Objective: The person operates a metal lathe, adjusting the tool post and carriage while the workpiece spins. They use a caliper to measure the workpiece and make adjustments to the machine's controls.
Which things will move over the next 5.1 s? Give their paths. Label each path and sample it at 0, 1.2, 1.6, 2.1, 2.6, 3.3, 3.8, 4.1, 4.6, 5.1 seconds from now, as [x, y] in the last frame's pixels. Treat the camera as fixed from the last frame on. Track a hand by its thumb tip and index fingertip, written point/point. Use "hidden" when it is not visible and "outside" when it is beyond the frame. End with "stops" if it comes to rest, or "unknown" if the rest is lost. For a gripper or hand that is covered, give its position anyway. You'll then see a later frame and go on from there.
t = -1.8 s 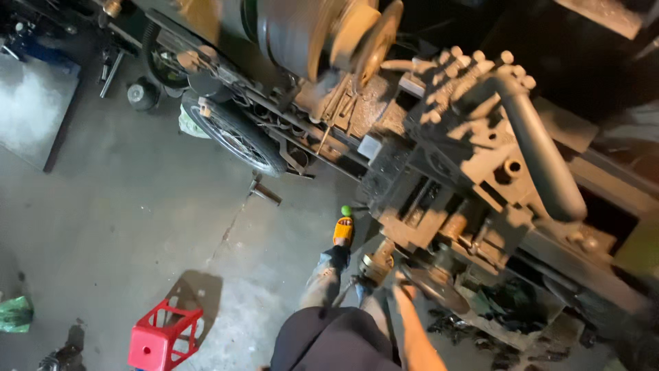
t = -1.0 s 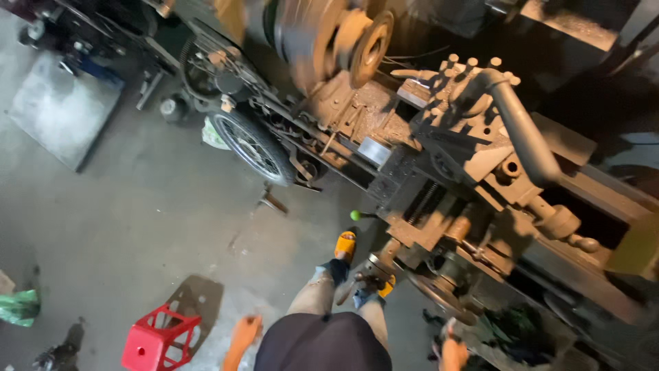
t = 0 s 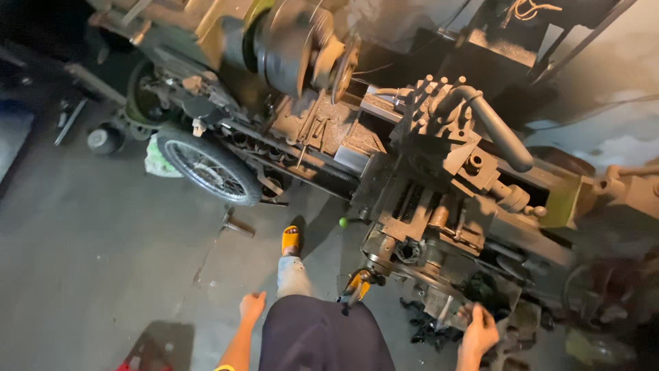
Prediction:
round lathe chuck: [288, 46] [288, 46] [288, 46] [288, 46] [288, 46] [295, 44] [294, 44] [291, 31] [298, 49] [303, 46]
toothed sprocket hub workpiece: [342, 68] [342, 68] [342, 68] [342, 68] [342, 68] [342, 71] [341, 66] [335, 54] [344, 63] [353, 69]
tool post with long lever: [443, 111] [443, 111] [442, 111] [454, 122] [451, 125] [441, 110] [442, 118] [445, 125] [450, 118] [444, 115]
left hand: [266, 294]/[267, 307] [230, 220]/[232, 228] [245, 192]/[247, 199] [243, 210]/[244, 216] [256, 179]/[259, 183] outside outside/[278, 16] outside/[270, 13] outside/[276, 15] outside
right hand: [479, 311]/[476, 311] [461, 203]/[468, 198] [500, 159]/[515, 154] [501, 184]/[502, 177] [503, 191]/[497, 184] [503, 169]/[514, 154] [497, 179]/[494, 169] [499, 182]/[497, 175] [511, 181]/[525, 167] [457, 221]/[466, 218]

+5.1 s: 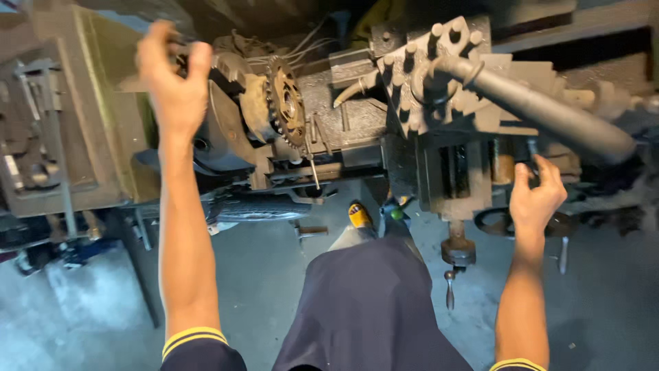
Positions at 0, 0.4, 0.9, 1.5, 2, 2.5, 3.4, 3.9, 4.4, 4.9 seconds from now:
round lathe chuck: [216, 118] [212, 120] [205, 117] [205, 110] [210, 119] [197, 116] stops
short rusty metal cylinder: [502, 168] [503, 170] [505, 164] [503, 164] [503, 158] [469, 248] [83, 60] [93, 68] [211, 163] [493, 251]
left hand: [196, 55]/[171, 35] [199, 61]/[200, 65] [293, 195]/[285, 178] [199, 111]/[174, 88] [208, 34]/[205, 26] [166, 185]/[200, 197] [222, 137]/[232, 121] [219, 137]/[221, 129] [242, 152]/[251, 146] [296, 226]/[302, 228]
right hand: [523, 173]/[533, 162] [499, 165]/[515, 159] [501, 161]/[513, 161] [494, 162]/[516, 161] [495, 161]/[515, 160] [444, 245]/[456, 255] [84, 86]/[81, 80] [92, 84]/[87, 82] [194, 178]/[196, 181] [473, 252]/[488, 252]

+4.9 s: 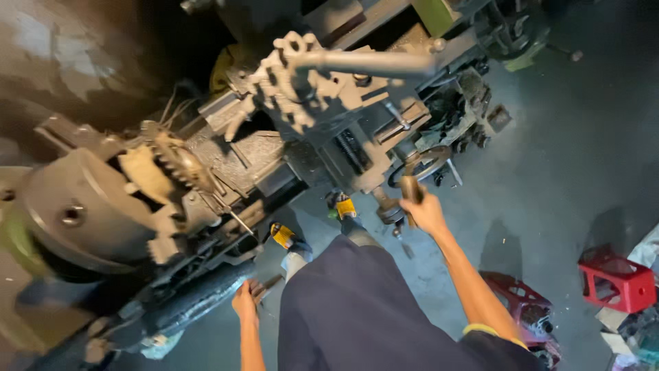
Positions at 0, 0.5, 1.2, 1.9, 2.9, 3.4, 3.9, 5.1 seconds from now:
large carriage handwheel: [424, 165] [424, 165] hidden hidden [421, 173] [417, 176] [414, 178] [398, 188]
cross-slide crank with dial: [392, 215] [392, 215] [392, 215] [392, 215] [392, 215] [392, 215] [392, 215] [368, 240]
round lathe chuck: [82, 211] [82, 211] [82, 211] [86, 231] [128, 233] stops
tool post with long lever: [290, 77] [290, 77] [290, 77] [290, 77] [239, 99] [232, 117] [228, 119] [208, 137]
short rusty metal cylinder: [411, 196] [368, 122] [370, 135] [373, 149] stops
left hand: [247, 282]/[254, 281] [294, 320]/[297, 319] [250, 348]/[262, 348] [146, 358]/[164, 339] [393, 258]/[390, 252] [394, 257]/[389, 252] [385, 251]/[379, 247] [386, 240]/[371, 250]
right hand: [399, 204]/[408, 199] [368, 134]/[382, 126] [90, 196]/[72, 186] [106, 239]/[66, 221] [449, 165]/[441, 178] [400, 191]/[400, 187] [397, 197]/[394, 198] [384, 204]/[388, 205]

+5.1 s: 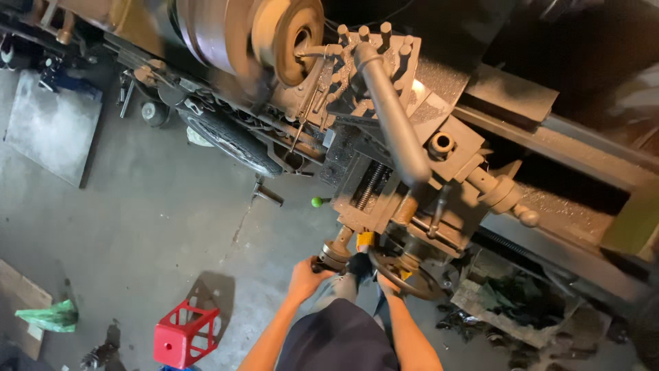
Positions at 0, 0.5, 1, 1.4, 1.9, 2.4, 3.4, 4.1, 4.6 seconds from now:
left hand: [338, 277]/[324, 267] [334, 275]/[322, 278] [400, 293]/[392, 297] [411, 276]/[384, 280] [401, 275]/[388, 273] [393, 266]/[377, 263] [401, 276]/[389, 274] [399, 268]/[383, 272] [404, 277]/[394, 276]
right hand: [382, 266]/[385, 272] [441, 291]/[434, 284] [420, 301]/[427, 300] [407, 296]/[423, 304] [415, 302]/[430, 290] [418, 298]/[428, 292] [414, 303]/[426, 294] [410, 300]/[424, 305] [399, 296]/[416, 295]

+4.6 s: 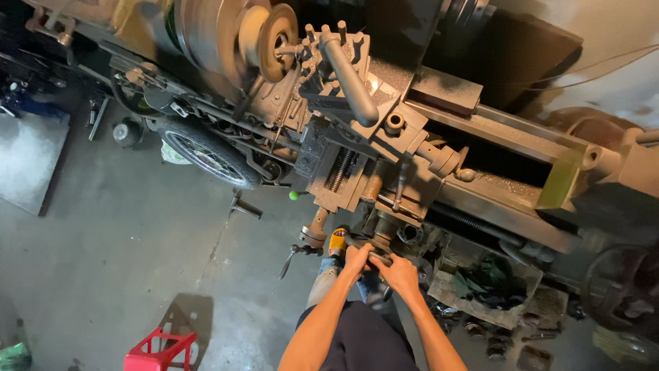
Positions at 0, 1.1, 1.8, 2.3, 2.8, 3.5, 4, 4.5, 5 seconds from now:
left hand: [375, 251]/[366, 255] [377, 248]/[355, 252] [362, 241]/[356, 249] [359, 248]/[352, 242] [303, 241]/[299, 236] [322, 254]/[298, 235] [323, 253]/[300, 235] [319, 256]/[297, 233] [313, 259]/[300, 237]
right hand: [371, 265]/[387, 266] [372, 263]/[389, 269] [388, 268]/[399, 263] [380, 266]/[394, 273] [372, 260]/[394, 265] [357, 256]/[381, 270] [351, 252]/[373, 265] [348, 250]/[367, 263] [346, 248]/[363, 258]

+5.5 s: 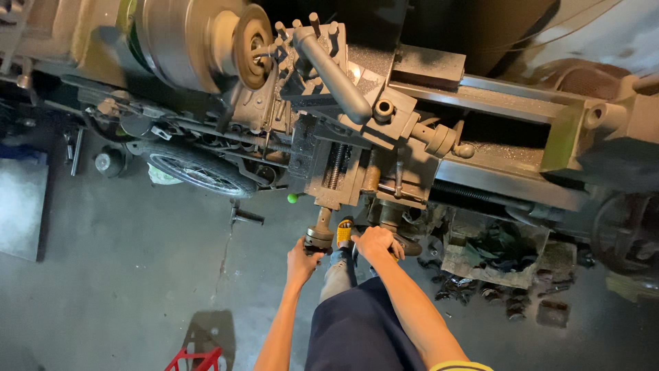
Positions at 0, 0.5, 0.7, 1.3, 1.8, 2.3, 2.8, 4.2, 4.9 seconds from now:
left hand: [325, 259]/[308, 243] [326, 259]/[313, 257] [325, 258]/[312, 257] [384, 252]/[370, 238] [401, 258]/[379, 247] [415, 263]/[394, 245] [388, 254]/[378, 234] [401, 259]/[381, 247] [414, 264]/[399, 249]
right hand: [354, 242]/[373, 252] [380, 238]/[394, 252] [403, 235]/[417, 243] [407, 241]/[417, 240] [418, 238]/[422, 244] [409, 243]/[411, 237] [409, 243]/[415, 243] [405, 245]/[416, 246] [406, 237]/[413, 240]

